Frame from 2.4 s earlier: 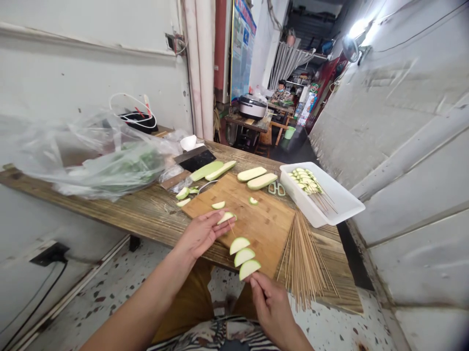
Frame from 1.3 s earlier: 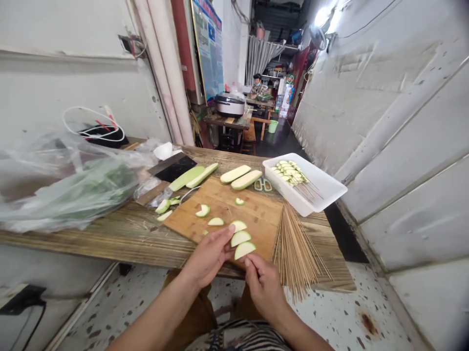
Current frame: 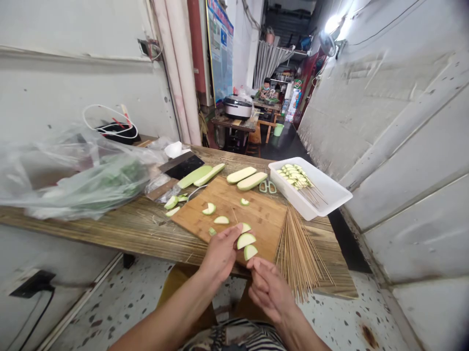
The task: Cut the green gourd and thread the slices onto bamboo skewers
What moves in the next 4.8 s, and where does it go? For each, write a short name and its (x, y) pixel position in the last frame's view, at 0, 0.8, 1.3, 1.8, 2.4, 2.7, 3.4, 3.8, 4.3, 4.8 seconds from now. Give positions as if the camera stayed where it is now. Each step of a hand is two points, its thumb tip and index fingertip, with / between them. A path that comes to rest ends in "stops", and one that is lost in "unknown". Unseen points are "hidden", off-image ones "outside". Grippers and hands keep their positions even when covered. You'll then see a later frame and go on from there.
bamboo skewer with gourd slices: (246, 241) (248, 236) (248, 231) (248, 227) (248, 231) (255, 229) (259, 236) (256, 240) (248, 248) (247, 246)
half-moon gourd slice: (221, 220) (221, 220) (221, 220) (221, 220) (221, 220) (221, 220) (223, 220) (234, 216) stops
left hand: (245, 225)/(248, 230) (257, 236)/(260, 240) (255, 234)/(261, 236) (261, 244)/(265, 249) (260, 244)/(262, 251) (253, 242)/(254, 240) (224, 223)/(220, 217) (237, 218)/(233, 217) (229, 211)/(232, 209) (232, 212)/(233, 211)
right hand: (255, 260)/(248, 269) (252, 258)/(245, 269) (253, 262)/(247, 273) (254, 258)/(247, 269) (255, 266)/(246, 258) (259, 262)/(250, 264) (266, 265)/(257, 266) (264, 270)/(255, 270) (259, 279)/(248, 278) (260, 278)/(249, 277)

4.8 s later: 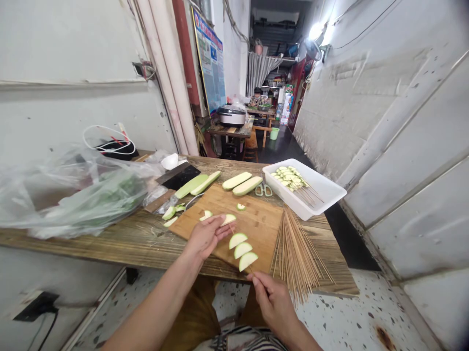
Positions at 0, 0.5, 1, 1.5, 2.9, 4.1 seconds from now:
bamboo skewer with gourd slices: (243, 250) (255, 243) (247, 247) (242, 252) (242, 251) (245, 245)
half-moon gourd slice: (229, 219) (235, 234) (228, 217) (226, 219) (229, 220) (237, 214)
left hand: (226, 217)/(227, 216) (234, 231)/(239, 226) (227, 215)/(226, 213) (225, 216)/(225, 214) (228, 216)/(226, 215) (235, 213)/(235, 211)
right hand: (256, 280)/(246, 280) (263, 272)/(255, 272) (257, 276)/(249, 277) (254, 282)/(246, 286) (254, 281)/(245, 281) (253, 275)/(243, 274)

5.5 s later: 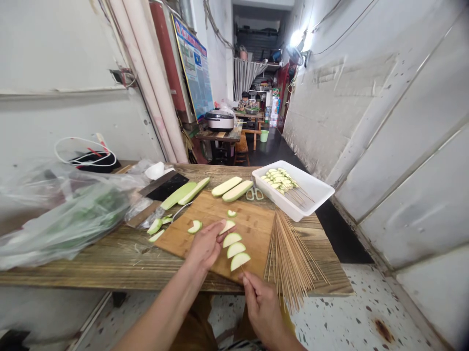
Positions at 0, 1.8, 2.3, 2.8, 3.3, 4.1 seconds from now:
right hand: (246, 279)/(237, 292) (307, 202)/(307, 208) (332, 246)/(330, 249) unknown

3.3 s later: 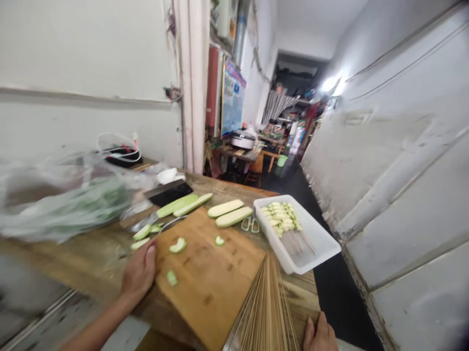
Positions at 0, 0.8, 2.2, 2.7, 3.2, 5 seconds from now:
small green-skinned gourd piece: (171, 278) (175, 278) (234, 241) (243, 247) stops
left hand: (155, 248)/(160, 241) (161, 279)/(177, 264) (224, 240)/(230, 229) unknown
right hand: (312, 318)/(320, 310) (311, 315)/(319, 308) (251, 320)/(253, 307) unknown

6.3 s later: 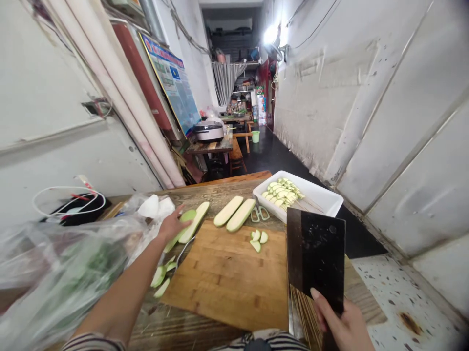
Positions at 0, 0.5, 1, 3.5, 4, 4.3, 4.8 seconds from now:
black cleaver with wooden handle: (316, 255) (311, 253) (305, 253) hidden (223, 223) (262, 251) (244, 254)
long green gourd half: (180, 227) (182, 228) (186, 226) (23, 238) (216, 267) (237, 263) (223, 286)
left hand: (190, 221)/(183, 206) (194, 222)/(190, 209) (198, 217)/(193, 212) (5, 212)/(48, 206) (225, 263)/(221, 250) (247, 263)/(236, 246) (226, 274)/(235, 269)
right hand: (312, 290)/(324, 324) (308, 287)/(318, 316) (304, 286)/(315, 315) unknown

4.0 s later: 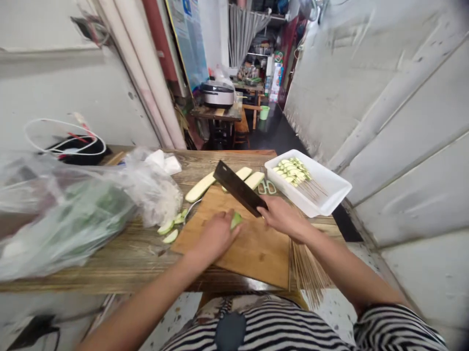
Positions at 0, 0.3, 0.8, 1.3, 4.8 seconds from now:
black cleaver with wooden handle: (237, 187) (274, 218) (256, 220) (261, 220) (249, 221)
long green gourd half: (230, 224) (247, 225) (233, 240) (237, 237) (239, 234)
left hand: (239, 223)/(233, 212) (257, 227)/(246, 211) (236, 233)/(243, 230) (232, 234)/(243, 235) (234, 233)/(246, 230)
right hand: (257, 208)/(255, 206) (295, 245)/(286, 234) (289, 247)/(281, 237) (285, 238)/(281, 232) (277, 247)/(274, 238)

